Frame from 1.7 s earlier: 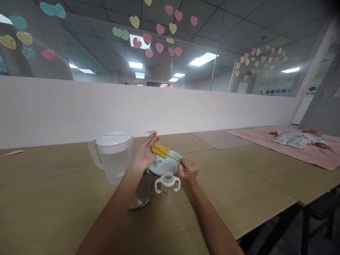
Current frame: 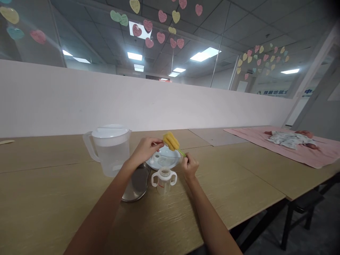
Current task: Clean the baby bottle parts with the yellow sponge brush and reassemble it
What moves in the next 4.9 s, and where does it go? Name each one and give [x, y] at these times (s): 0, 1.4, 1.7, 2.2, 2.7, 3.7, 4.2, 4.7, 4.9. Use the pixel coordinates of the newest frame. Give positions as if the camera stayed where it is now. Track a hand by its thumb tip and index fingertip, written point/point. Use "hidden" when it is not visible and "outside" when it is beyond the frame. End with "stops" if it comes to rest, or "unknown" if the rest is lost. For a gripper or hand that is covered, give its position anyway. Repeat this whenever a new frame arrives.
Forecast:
yellow sponge brush with green handle: [174, 145] [164, 152] [160, 162] [166, 153] [166, 153] [167, 151] [168, 150] stops
clear bottle nipple with weighted straw: [163, 145] [152, 133] [149, 134] [137, 156] [137, 167] [132, 179] hidden hidden hidden
clear bottle cap: [164, 161] [164, 161] [164, 161] [164, 161] [164, 161] [164, 161] [164, 161] [161, 155] [159, 153]
left hand: [164, 146]/[166, 145] [155, 131]/[149, 125] [152, 133]/[146, 121] [141, 156]/[146, 143] [136, 168]/[142, 157] [140, 170]/[142, 169] unknown
right hand: [187, 159]/[183, 161] [182, 160]/[177, 160] [180, 162]/[178, 166] [185, 158]/[182, 160] stops

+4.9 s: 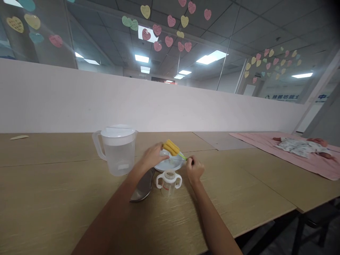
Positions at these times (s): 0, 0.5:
yellow sponge brush with green handle: [175, 151] [173, 158]
left hand: [169, 158]/[166, 149] [173, 149]/[167, 153]

